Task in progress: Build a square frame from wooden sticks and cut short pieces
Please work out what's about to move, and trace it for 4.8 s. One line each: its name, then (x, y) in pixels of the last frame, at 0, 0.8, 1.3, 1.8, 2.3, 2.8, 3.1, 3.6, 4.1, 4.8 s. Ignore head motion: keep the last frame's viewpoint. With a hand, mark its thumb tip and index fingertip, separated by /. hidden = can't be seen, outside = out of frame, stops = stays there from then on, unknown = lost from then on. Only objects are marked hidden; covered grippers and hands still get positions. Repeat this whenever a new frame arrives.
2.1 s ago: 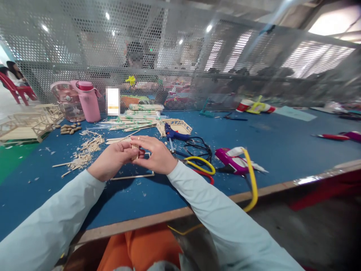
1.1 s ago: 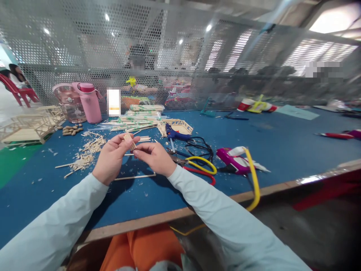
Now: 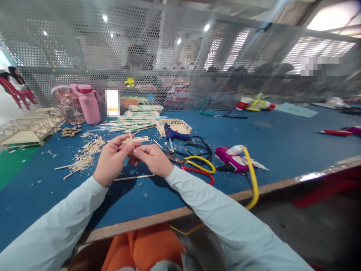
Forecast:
bunch of short wooden sticks: (130, 142) (128, 141) (129, 142) (130, 143) (130, 142) (129, 143) (132, 144) (132, 144) (130, 147) (135, 154)
left hand: (163, 144)/(162, 137) (162, 142)/(162, 141) (161, 142)/(160, 141) (162, 143)/(161, 137) (163, 144)/(161, 137) (162, 144)/(162, 142) (156, 138)/(157, 132) (162, 143)/(165, 142) (157, 141)/(161, 141) (164, 151)/(166, 149)
right hand: (156, 151)/(157, 163) (158, 151)/(156, 163) (156, 152)/(158, 163) (155, 157)/(157, 163) (156, 155)/(159, 164) (156, 153)/(158, 164) (157, 152)/(158, 161) (155, 150)/(156, 161) (159, 157)/(165, 156) (160, 165)/(158, 136)

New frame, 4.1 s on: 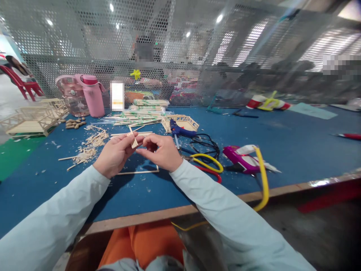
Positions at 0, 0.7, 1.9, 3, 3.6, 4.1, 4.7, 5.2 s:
bunch of short wooden sticks: (134, 140) (139, 147) (134, 136) (133, 139) (134, 140) (132, 146) (117, 135) (112, 137)
scissors with red and yellow handles: (194, 160) (194, 160) (194, 160) (194, 160) (194, 160) (194, 160) (186, 157) (184, 156)
left hand: (162, 135)/(165, 136) (168, 146)/(171, 144) (165, 136)/(167, 136) (167, 138)/(173, 141) (171, 141)/(167, 162) (172, 148)/(174, 167) (154, 124)/(155, 147) (149, 128)/(152, 149)
right hand: (163, 152)/(170, 151) (165, 160)/(163, 130) (172, 136)/(170, 140) (160, 150)/(163, 160) (163, 153)/(166, 159) (165, 159)/(169, 164) (220, 160)/(212, 152) (228, 170)/(213, 155)

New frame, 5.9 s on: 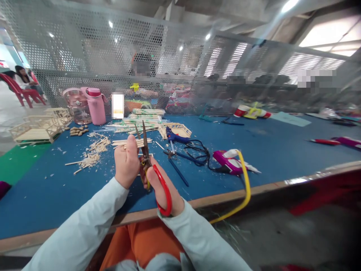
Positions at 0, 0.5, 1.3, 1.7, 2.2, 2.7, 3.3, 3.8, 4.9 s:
bunch of short wooden sticks: (126, 148) (130, 149) (133, 149) (141, 151) (140, 150) (137, 147) (138, 146) (134, 146) (133, 143)
scissors with red and yellow handles: (147, 162) (151, 161) (148, 162) (152, 165) (150, 162) (159, 158) (150, 166) (148, 168) (146, 166)
left hand: (157, 137)/(160, 158) (162, 140)/(163, 161) (161, 140)/(161, 160) (166, 144)/(163, 163) (165, 143)/(163, 162) (160, 136)/(162, 160) (161, 140)/(160, 159) (155, 139)/(158, 159) (154, 136)/(158, 156)
right hand: (173, 169)/(161, 165) (172, 166)/(162, 167) (161, 169)/(161, 161) (172, 170)/(164, 174) (167, 169)/(168, 181) (189, 159)/(169, 174) (174, 173)/(162, 181) (169, 169)/(172, 176) (167, 173)/(166, 183)

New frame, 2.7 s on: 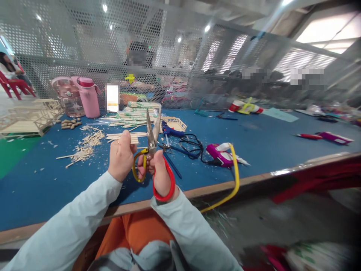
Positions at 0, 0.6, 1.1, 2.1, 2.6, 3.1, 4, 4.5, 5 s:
bunch of short wooden sticks: (130, 139) (130, 139) (127, 138) (125, 135) (126, 136) (128, 137) (130, 139) (131, 143) (147, 138)
scissors with red and yellow handles: (152, 151) (144, 159) (142, 160) (140, 159) (139, 159) (140, 160) (170, 138) (167, 134) (170, 129)
left hand: (154, 128)/(156, 153) (155, 132)/(154, 152) (148, 131)/(152, 151) (147, 128)/(152, 149) (148, 129)/(152, 150) (151, 130)/(153, 151) (156, 131)/(155, 152) unknown
right hand: (183, 151)/(163, 166) (167, 165)/(156, 174) (163, 161)/(166, 169) (161, 165)/(160, 175) (163, 165)/(155, 173) (167, 163)/(156, 174) (171, 142)/(176, 150) (167, 139)/(172, 145) (178, 136)/(182, 142)

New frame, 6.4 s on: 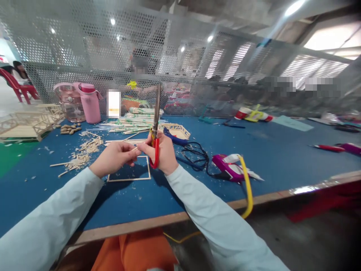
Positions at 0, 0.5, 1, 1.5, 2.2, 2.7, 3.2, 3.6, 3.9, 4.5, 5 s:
bunch of short wooden sticks: (137, 148) (135, 144) (138, 144) (138, 144) (135, 144) (136, 144) (131, 157) (132, 150) (127, 142) (138, 153) (139, 155)
scissors with red and yellow handles: (155, 134) (161, 131) (164, 129) (162, 131) (156, 132) (156, 134) (147, 136) (149, 134) (187, 155) (177, 167) (185, 171)
left hand: (168, 154)/(163, 160) (164, 144)/(162, 148) (164, 146)/(161, 150) (162, 140)/(163, 140) (165, 145)/(161, 144) (164, 144)/(164, 150) (164, 151)/(167, 148) (167, 160)/(167, 151) (163, 147)/(160, 145) (168, 155)/(168, 151) (170, 159)/(170, 148)
right hand: (163, 147)/(173, 145) (167, 139)/(176, 143) (169, 139)/(179, 142) (169, 138)/(178, 141) (165, 141)/(173, 144) (164, 142)/(173, 144) (159, 153)/(167, 149) (162, 146)/(171, 145) (201, 162)/(211, 167) (201, 175)/(202, 163) (161, 172)/(159, 150)

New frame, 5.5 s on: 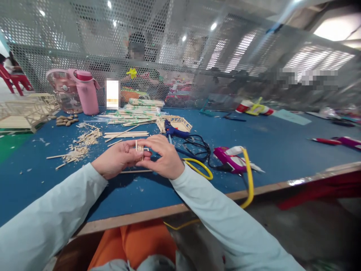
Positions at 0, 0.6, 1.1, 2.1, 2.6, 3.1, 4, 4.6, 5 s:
bunch of short wooden sticks: (139, 148) (139, 146) (139, 146) (136, 128) (135, 128) (132, 131) (132, 131) (128, 134) (128, 135)
left hand: (173, 155)/(175, 145) (173, 153)/(174, 151) (174, 157)/(168, 129) (160, 125)/(161, 145) (168, 128)/(167, 145) unknown
right hand: (161, 164)/(161, 147) (160, 163)/(163, 139) (165, 149)/(164, 150) (170, 126)/(173, 133) (171, 128)/(171, 134) (170, 128)/(172, 135) (169, 128)/(171, 138) (167, 131)/(166, 139) (166, 132)/(166, 139)

